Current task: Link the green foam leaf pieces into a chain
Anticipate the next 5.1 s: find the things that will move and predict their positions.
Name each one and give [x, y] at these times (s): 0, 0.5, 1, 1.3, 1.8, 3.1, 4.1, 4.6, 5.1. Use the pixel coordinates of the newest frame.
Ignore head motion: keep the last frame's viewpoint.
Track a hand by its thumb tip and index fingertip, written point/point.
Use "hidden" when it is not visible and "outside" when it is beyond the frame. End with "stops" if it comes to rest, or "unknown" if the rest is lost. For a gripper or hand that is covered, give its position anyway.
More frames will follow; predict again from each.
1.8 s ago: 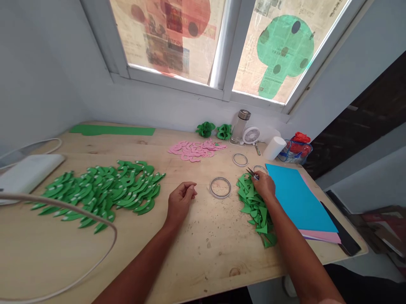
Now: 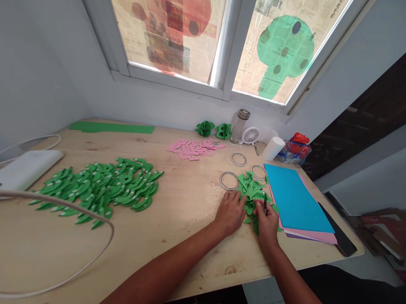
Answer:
small black thread snips: [265, 203] [266, 200] [244, 177] [246, 174] [253, 182] [274, 181] [277, 182] [280, 202] [289, 210]
left hand: [245, 211]/[248, 200] [249, 211]/[253, 200] [233, 222]/[241, 216] [226, 221]/[234, 216] [240, 224]/[248, 213] [257, 243]/[261, 222] [236, 242]/[243, 226] [235, 239]/[241, 225] [234, 238]/[241, 223]
right hand: [258, 202]/[255, 201] [260, 197]/[258, 197] [243, 181]/[245, 178] [246, 180]/[248, 178] [251, 180]/[249, 183] [272, 181]/[270, 182] [269, 182]/[267, 182] [277, 202]/[274, 202] [282, 212]/[280, 208]

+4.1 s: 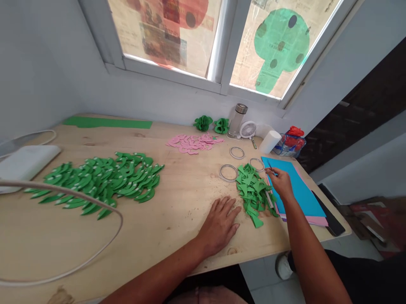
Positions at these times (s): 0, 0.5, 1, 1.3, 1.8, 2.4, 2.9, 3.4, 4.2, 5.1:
small black thread snips: [273, 171] [276, 190] [284, 197] [278, 198] [275, 197] [221, 180] [243, 157] [238, 153] stops
thin roll of tape: [228, 172] [228, 172] [228, 172] [228, 172] [228, 172] [228, 172] [228, 172] [228, 172] [229, 162] [236, 157]
left hand: [236, 226]/[242, 212] [235, 224]/[240, 211] [234, 223]/[240, 209] [234, 222]/[240, 209] [233, 218]/[238, 212] [146, 203]/[149, 200] [132, 197]/[133, 193] [128, 197]/[131, 193] [129, 198]/[133, 197] [131, 194]/[132, 193]
right hand: [266, 172]/[264, 173] [273, 191]/[270, 191] [278, 199]/[276, 196] [274, 201]/[274, 199] [268, 195]/[268, 196] [222, 186]/[222, 180] [245, 162]/[245, 158] [241, 156]/[243, 154] [231, 169]/[231, 170] [201, 190]/[198, 190]

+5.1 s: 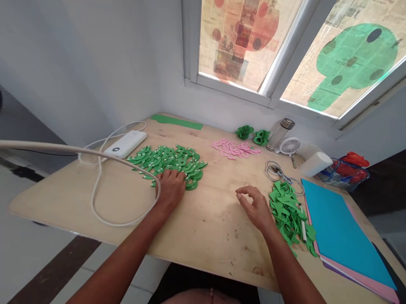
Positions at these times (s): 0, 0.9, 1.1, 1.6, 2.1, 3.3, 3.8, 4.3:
left hand: [184, 181]/[185, 180] [217, 195]/[220, 187] [228, 189]/[229, 188] [232, 186]/[229, 189] [229, 187]/[228, 190] [230, 191]/[228, 195] stops
right hand: [240, 196]/[236, 194] [225, 190]/[223, 195] [225, 193]/[223, 198] [229, 189]/[227, 196] [232, 190]/[227, 185] [231, 192]/[226, 192] stops

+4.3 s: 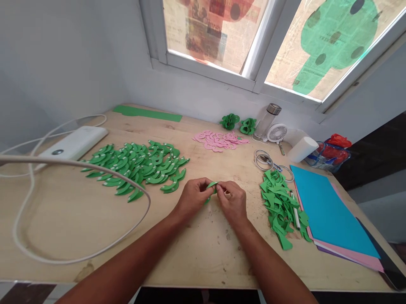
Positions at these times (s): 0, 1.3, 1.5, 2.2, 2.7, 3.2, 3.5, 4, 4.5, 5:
green foam leaf piece: [211, 188] [209, 188] [208, 187] [202, 182] [205, 183] [206, 184] [212, 182] [208, 178] stops
left hand: [217, 188]/[217, 192] [215, 181]/[212, 188] [214, 180]/[211, 188] [206, 175]/[203, 180] [209, 177]/[207, 179] [210, 178]/[208, 181] [215, 181]/[213, 178] [212, 181]/[209, 183] [213, 182]/[210, 177] [212, 184]/[210, 175]
right hand: [219, 187]/[214, 189] [276, 179]/[274, 181] [279, 183]/[279, 185] [208, 187]/[207, 188] [214, 183]/[209, 187] [210, 188]/[208, 189] [215, 185]/[214, 187] [219, 185]/[215, 185] [214, 186]/[212, 188] [214, 185]/[212, 188]

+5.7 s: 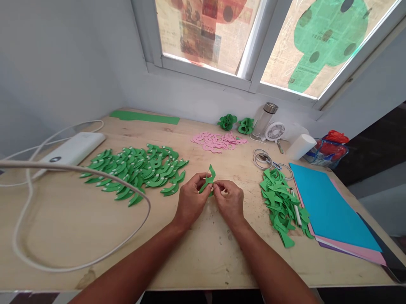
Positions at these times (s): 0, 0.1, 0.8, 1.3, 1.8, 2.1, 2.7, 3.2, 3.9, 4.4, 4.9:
green foam leaf piece: [209, 179] [209, 179] [209, 179] [209, 179] [210, 180] [209, 179] [206, 177] [208, 177] [210, 178] [161, 158] [158, 158]
left hand: [212, 186]/[212, 178] [212, 187]/[212, 178] [212, 186]/[211, 178] [212, 186]/[211, 178] [213, 186]/[210, 179] [211, 184]/[209, 176] [209, 182]/[205, 173] [213, 182]/[208, 173] [212, 181]/[212, 180] [166, 159]/[167, 163] [160, 159]/[162, 165]
right hand: [217, 186]/[212, 187] [217, 186]/[212, 187] [218, 186]/[212, 187] [217, 186]/[211, 186] [224, 182]/[220, 183] [251, 173]/[248, 175] [275, 182]/[272, 180] [223, 183]/[219, 186] [216, 186]/[217, 188] [204, 188]/[199, 187] [176, 194]/[166, 193]

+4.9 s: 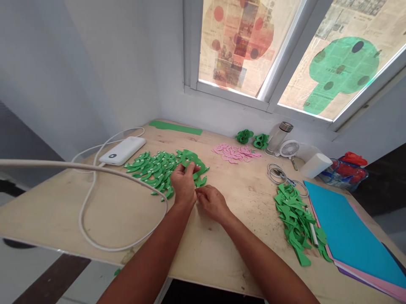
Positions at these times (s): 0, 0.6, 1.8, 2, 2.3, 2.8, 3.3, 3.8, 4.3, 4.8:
green foam leaf piece: [192, 162] [217, 175] [226, 183] [226, 184] [225, 184] [225, 183] [228, 184] [230, 186] [226, 183] [226, 183]
left hand: [194, 163]/[194, 168] [219, 175]/[217, 177] [230, 184]/[226, 186] [230, 185]/[226, 187] [230, 185]/[226, 187] [230, 184]/[226, 187] [232, 186]/[229, 188] [234, 188]/[231, 190] [230, 185]/[226, 187] [229, 185]/[226, 186]
right hand: [200, 195]/[192, 193] [243, 193]/[235, 193] [246, 198]/[239, 201] [248, 198]/[241, 200] [247, 198]/[240, 200] [247, 198]/[240, 200] [244, 201]/[237, 203] [243, 202]/[237, 203] [246, 200]/[239, 202] [246, 198]/[240, 201]

